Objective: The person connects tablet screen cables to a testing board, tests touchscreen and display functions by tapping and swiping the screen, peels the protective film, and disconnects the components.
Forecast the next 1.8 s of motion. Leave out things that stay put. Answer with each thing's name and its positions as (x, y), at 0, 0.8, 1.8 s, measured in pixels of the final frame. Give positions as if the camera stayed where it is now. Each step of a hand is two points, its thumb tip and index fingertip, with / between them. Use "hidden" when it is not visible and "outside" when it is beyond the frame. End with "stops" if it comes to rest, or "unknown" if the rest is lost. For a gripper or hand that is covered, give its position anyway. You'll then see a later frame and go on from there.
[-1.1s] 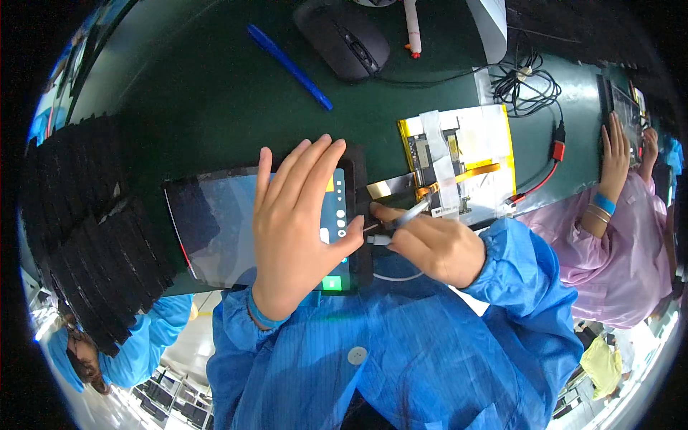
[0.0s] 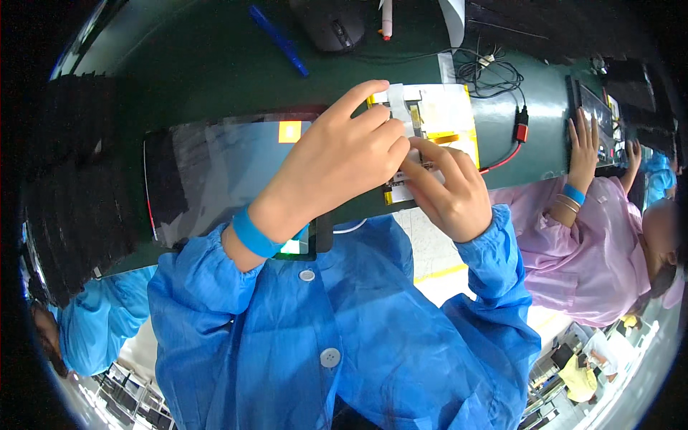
left hand: (380, 151)/(383, 146) (388, 145)/(387, 141) (354, 146)/(343, 147)
right hand: (421, 184)/(403, 157) (420, 185)/(402, 160) (416, 129)/(404, 120)

